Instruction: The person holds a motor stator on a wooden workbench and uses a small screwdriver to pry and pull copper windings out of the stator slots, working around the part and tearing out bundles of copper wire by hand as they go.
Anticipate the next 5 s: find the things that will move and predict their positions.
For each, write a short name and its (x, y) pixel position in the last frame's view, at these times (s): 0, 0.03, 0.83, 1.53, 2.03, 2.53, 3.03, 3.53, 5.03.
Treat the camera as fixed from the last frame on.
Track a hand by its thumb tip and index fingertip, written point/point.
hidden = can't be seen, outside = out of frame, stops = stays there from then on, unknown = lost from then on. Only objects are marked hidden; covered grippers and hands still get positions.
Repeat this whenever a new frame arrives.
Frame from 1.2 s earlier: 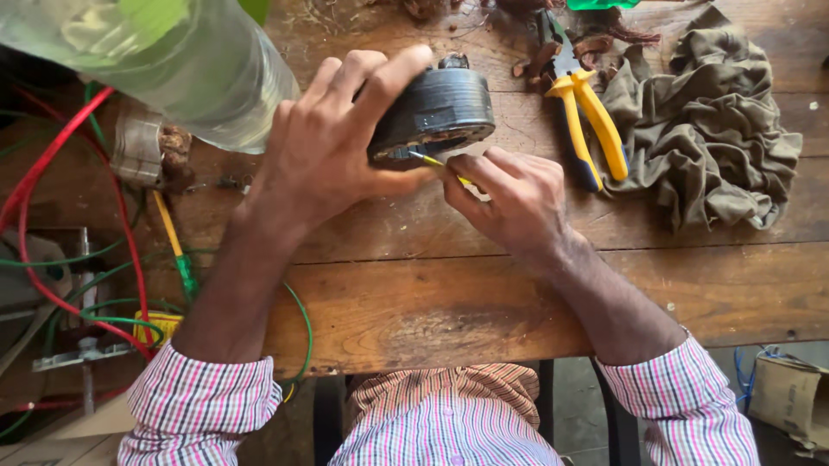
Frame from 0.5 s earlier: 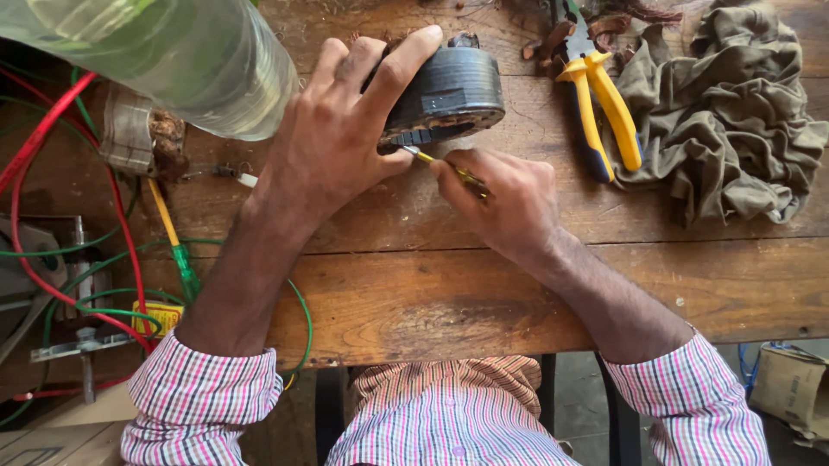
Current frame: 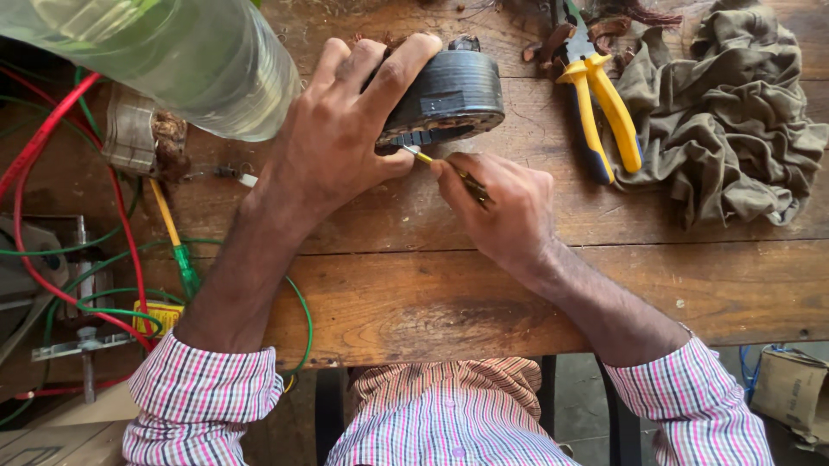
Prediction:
dark metal motor stator: (443, 95) (443, 95) (466, 83) (452, 88) (449, 87) (447, 89) stops
small yellow screwdriver: (449, 172) (450, 172) (486, 159) (474, 171) (478, 170) (473, 169) (468, 168) (468, 169) (473, 155)
left hand: (410, 159)/(429, 37) (410, 159)/(429, 36) (424, 156)/(456, 65) (438, 155)/(444, 69) (434, 148)/(444, 67) (429, 146)/(429, 67) (434, 145)/(425, 72) (435, 147)/(427, 72) (437, 136)/(426, 68)
right hand: (436, 170)/(449, 163) (436, 169)/(449, 163) (472, 162)/(492, 155) (467, 174)/(473, 171) (464, 173)/(469, 172) (465, 172)/(472, 171) (459, 176)/(473, 173) (460, 178)/(474, 173) (466, 163)/(479, 157)

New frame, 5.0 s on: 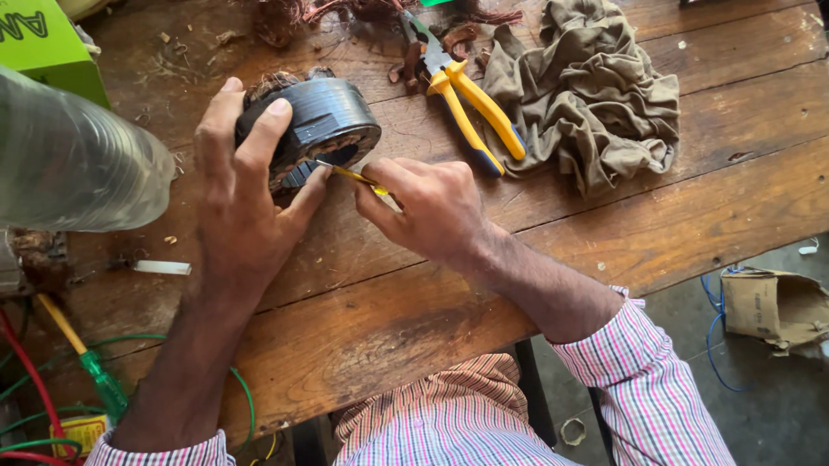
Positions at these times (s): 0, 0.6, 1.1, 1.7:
small yellow screwdriver: (363, 181) (346, 184) hidden hidden
right hand: (359, 190)/(370, 182) (330, 193)/(323, 157) (355, 189)/(334, 153) (340, 183)/(333, 162)

